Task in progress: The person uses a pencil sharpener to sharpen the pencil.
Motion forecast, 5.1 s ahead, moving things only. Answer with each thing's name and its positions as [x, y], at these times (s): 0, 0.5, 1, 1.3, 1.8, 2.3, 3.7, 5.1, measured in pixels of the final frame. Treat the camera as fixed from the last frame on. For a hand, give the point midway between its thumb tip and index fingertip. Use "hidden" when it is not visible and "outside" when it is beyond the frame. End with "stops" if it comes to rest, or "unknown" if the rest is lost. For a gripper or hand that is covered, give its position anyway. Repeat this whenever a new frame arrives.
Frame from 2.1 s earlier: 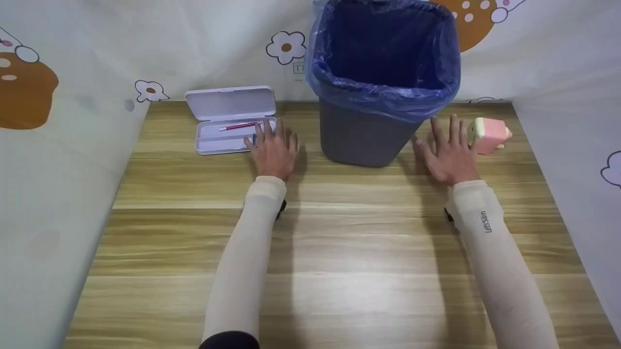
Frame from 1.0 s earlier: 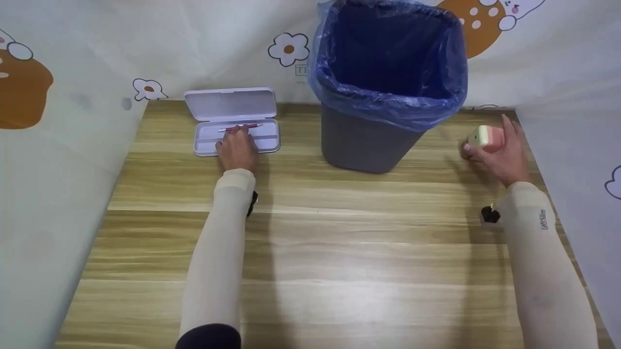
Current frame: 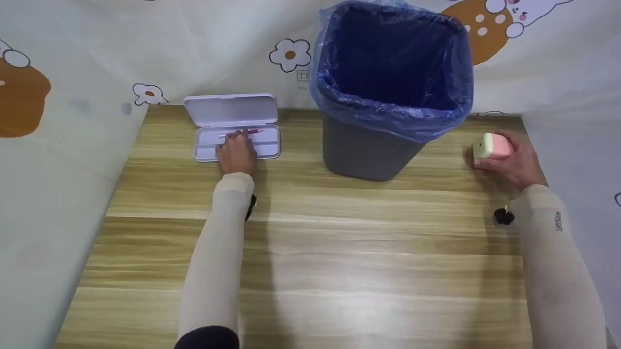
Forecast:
red pencil: [241, 133] [242, 133] [243, 133] [246, 134] [248, 133] [252, 130] [332, 179] [354, 192]
pink and cream crank pencil sharpener: [492, 146] [491, 147] [492, 147] [492, 147] [491, 147] [478, 154] [422, 190] [394, 199]
left hand: [244, 140] [245, 139] [237, 138] [237, 138] [242, 137] [252, 134] [332, 183] [355, 196]
right hand: [481, 150] [482, 151] [481, 151] [481, 151] [480, 150] [467, 158] [414, 192] [386, 201]

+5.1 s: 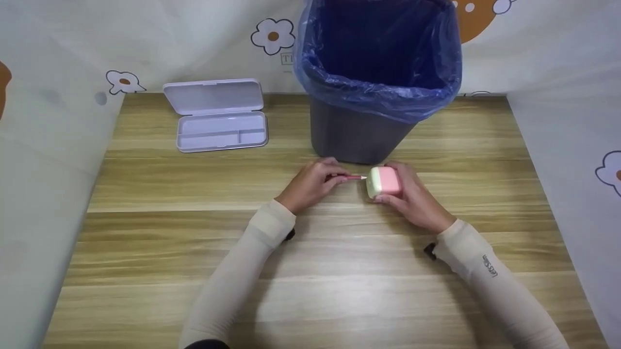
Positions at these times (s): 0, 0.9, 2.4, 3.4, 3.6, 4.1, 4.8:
red pencil: [344, 177] [349, 180] [354, 182] [359, 183] [360, 183] stops
left hand: [346, 181] [350, 184] [363, 186] [362, 188] [361, 189] [363, 189] [381, 185]
right hand: [376, 185] [376, 185] [376, 185] [375, 186] [375, 185] [375, 185] [400, 200]

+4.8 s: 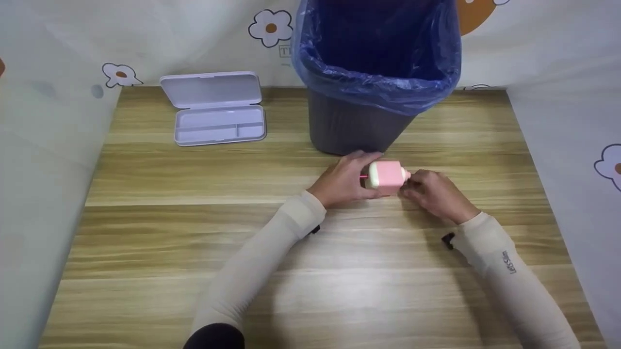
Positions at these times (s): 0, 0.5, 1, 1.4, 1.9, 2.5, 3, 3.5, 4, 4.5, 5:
left hand: [380, 178] [391, 180] [392, 183] [391, 183] [394, 181] [392, 183] stops
right hand: [398, 194] [397, 194] [397, 193] [395, 200] [401, 205] [409, 198] [410, 188] [409, 171] [401, 162] [399, 166] [402, 180]

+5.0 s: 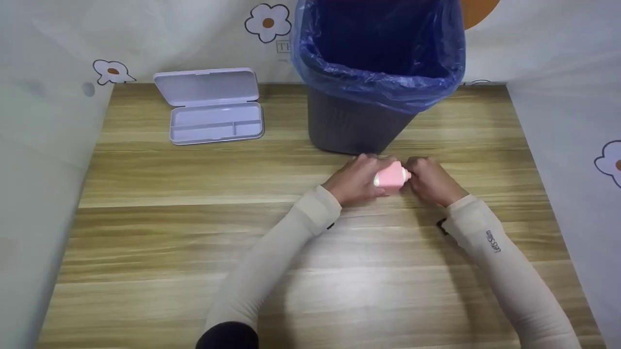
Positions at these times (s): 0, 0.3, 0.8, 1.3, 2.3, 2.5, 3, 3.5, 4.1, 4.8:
right hand: [402, 178] [403, 180] [403, 188] [394, 201] [405, 207] [406, 206] [412, 195] [410, 172] [406, 165] [399, 170]

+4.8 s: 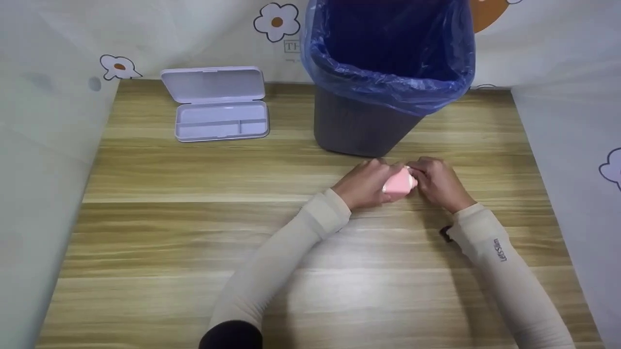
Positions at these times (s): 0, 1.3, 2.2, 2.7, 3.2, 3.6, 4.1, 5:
right hand: [403, 172] [410, 195] [402, 213] [410, 213] [414, 202] [416, 193] [415, 175] [405, 170]

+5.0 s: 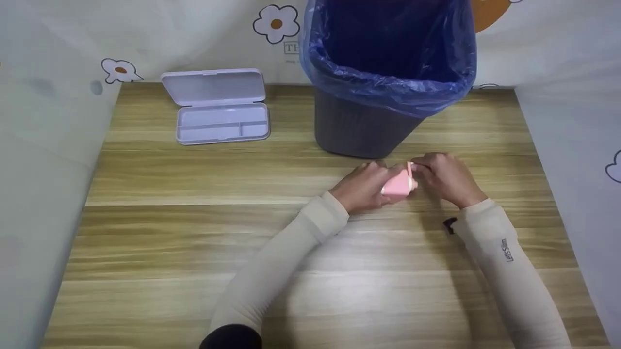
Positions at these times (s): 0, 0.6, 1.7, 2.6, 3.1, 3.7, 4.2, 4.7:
right hand: [406, 171] [401, 179] [403, 206] [403, 216] [411, 215] [417, 198] [418, 184] [416, 173]

